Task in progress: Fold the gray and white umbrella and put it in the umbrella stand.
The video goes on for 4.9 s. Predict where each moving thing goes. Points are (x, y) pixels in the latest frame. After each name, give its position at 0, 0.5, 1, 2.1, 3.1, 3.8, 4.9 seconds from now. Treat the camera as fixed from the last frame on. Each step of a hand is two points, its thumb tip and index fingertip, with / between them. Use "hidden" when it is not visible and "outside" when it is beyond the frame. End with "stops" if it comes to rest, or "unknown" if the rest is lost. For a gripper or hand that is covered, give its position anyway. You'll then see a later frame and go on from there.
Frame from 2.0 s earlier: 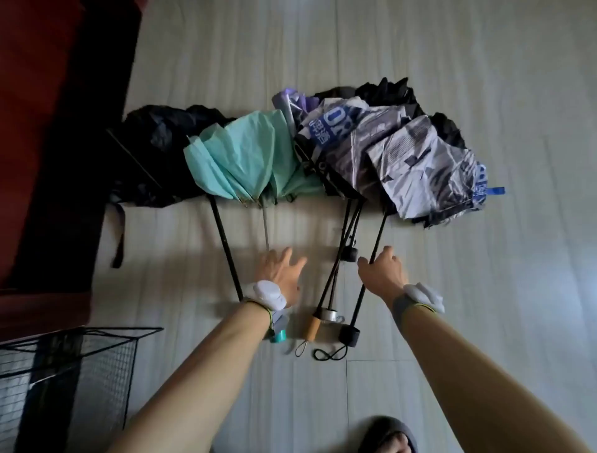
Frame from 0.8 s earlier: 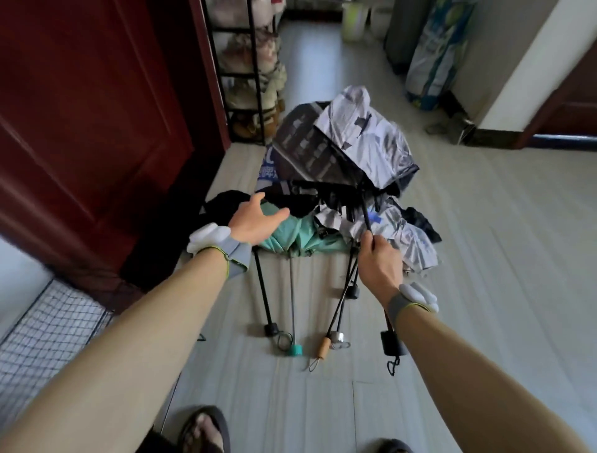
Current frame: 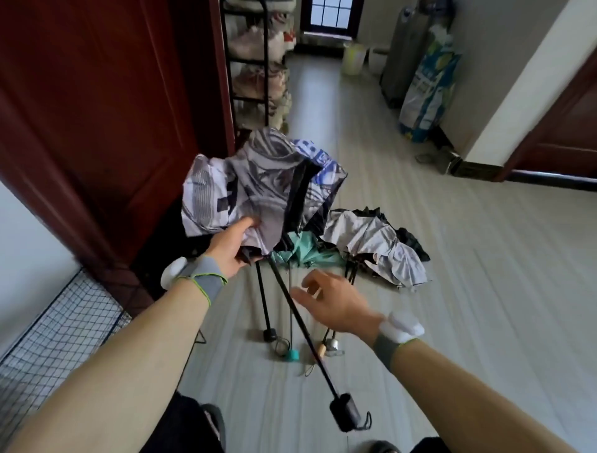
gray and white patterned umbrella: (263, 196) (286, 210) (304, 223) (282, 211) (272, 218) (270, 217) (312, 236)
left hand: (262, 222)/(261, 225) (257, 238)/(268, 235) (306, 234)/(307, 248) (284, 219)/(299, 230) (280, 232)/(277, 242) (273, 221)/(262, 237) (309, 294)/(293, 286)
right hand: (292, 287)/(304, 289) (384, 231)/(376, 242) (308, 255)/(318, 240) (346, 239)/(347, 237) (344, 262)/(345, 270) (349, 244)/(351, 263) (334, 240)/(336, 252)

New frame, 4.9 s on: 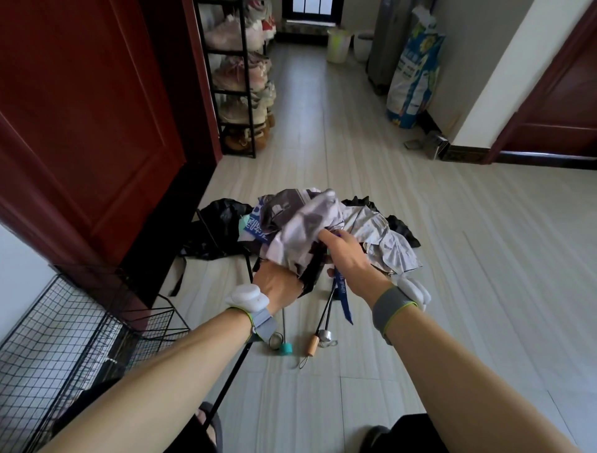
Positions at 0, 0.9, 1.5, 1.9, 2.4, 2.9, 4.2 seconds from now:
gray and white patterned umbrella: (297, 229) (336, 216) (345, 202) (341, 210) (339, 228) (352, 217) (352, 230)
left hand: (294, 288)/(278, 281) (320, 253)/(316, 270) (296, 260)/(301, 236) (317, 264)/(311, 257) (290, 263)/(295, 239) (338, 266)/(336, 278) (303, 264)/(299, 245)
right hand: (315, 231)/(318, 244) (354, 213)/(350, 215) (349, 200)/(341, 207) (348, 217)/(345, 216) (338, 200)/(334, 220) (346, 207)/(333, 212) (341, 207)/(348, 219)

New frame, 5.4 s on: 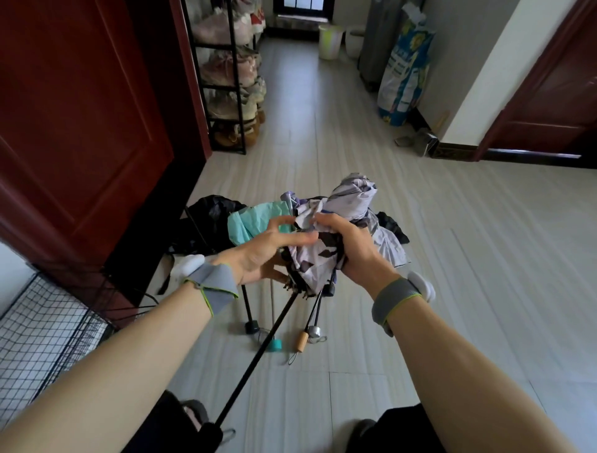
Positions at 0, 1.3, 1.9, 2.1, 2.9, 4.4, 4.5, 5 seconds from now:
gray and white patterned umbrella: (328, 234) (301, 212) (299, 214) (299, 211) (305, 217) (314, 211) (315, 211) (319, 206)
left hand: (320, 244)/(303, 225) (299, 243)/(298, 245) (302, 247)/(299, 238) (300, 245)/(298, 242) (285, 248)/(274, 234) (285, 240)/(278, 227) (284, 242)/(278, 228) (310, 243)/(291, 223)
right hand: (313, 219)/(313, 222) (330, 232)/(324, 238) (330, 230)/(325, 224) (319, 236)/(321, 237) (315, 224)/(313, 244) (329, 231)/(315, 237) (327, 218)/(317, 235) (319, 209)/(316, 226)

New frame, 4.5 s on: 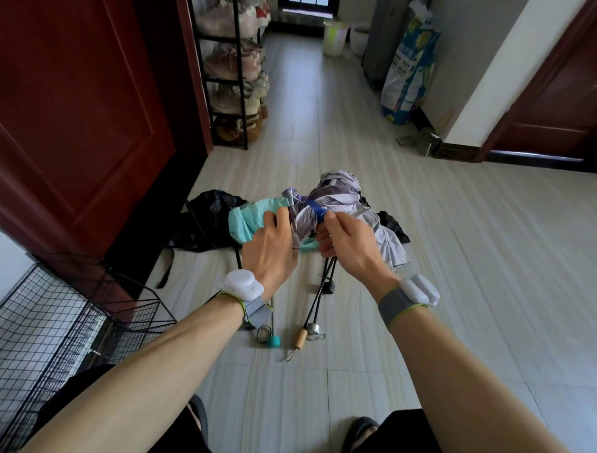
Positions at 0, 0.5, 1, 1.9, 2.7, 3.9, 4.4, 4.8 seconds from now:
gray and white patterned umbrella: (319, 207) (323, 202) (328, 211) (232, 167) (191, 213) (205, 210) (206, 204) (209, 208)
left hand: (287, 238)/(282, 223) (314, 239)/(295, 220) (307, 265)/(299, 232) (260, 186)/(263, 185) (186, 193)/(195, 190) (200, 188)/(208, 188) (201, 184)/(208, 185) (205, 190)/(213, 187)
right hand: (331, 215)/(320, 232) (324, 206)/(320, 223) (320, 210)/(323, 225) (304, 245)/(300, 259) (370, 219)/(368, 224) (350, 216)/(349, 223) (350, 216)/(351, 223) (345, 225)/(344, 231)

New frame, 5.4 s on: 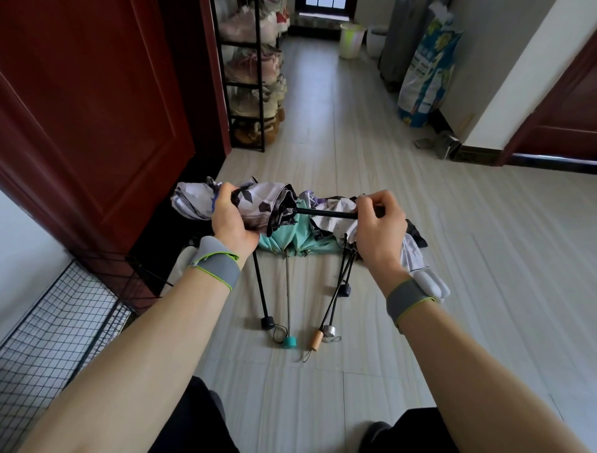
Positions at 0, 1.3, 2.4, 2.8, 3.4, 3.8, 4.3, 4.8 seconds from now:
gray and white patterned umbrella: (252, 205) (274, 212) outside outside outside outside outside outside
left hand: (245, 189)/(253, 187) (277, 198)/(285, 194) outside outside outside outside outside outside
right hand: (364, 201)/(362, 211) (343, 201)/(339, 201) outside outside outside outside outside outside

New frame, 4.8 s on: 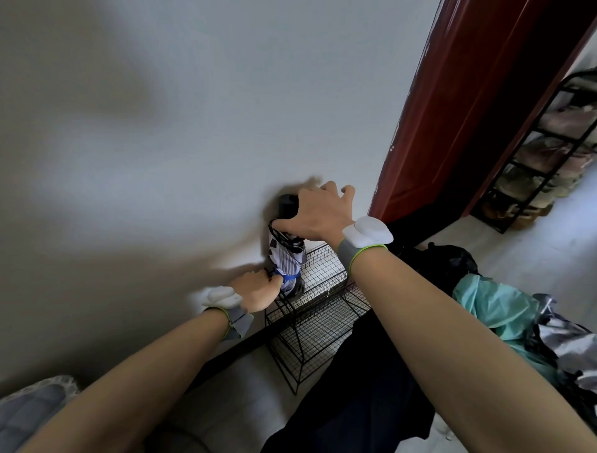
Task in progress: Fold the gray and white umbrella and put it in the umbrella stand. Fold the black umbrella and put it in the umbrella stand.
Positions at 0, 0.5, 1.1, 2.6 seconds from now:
left hand: (274, 273)/(268, 284) (272, 275)/(268, 287) (273, 273)/(265, 289) (469, 302)/(464, 298)
right hand: (277, 222)/(301, 212) (292, 219)/(306, 197) (275, 220)/(294, 195) (508, 352)/(511, 345)

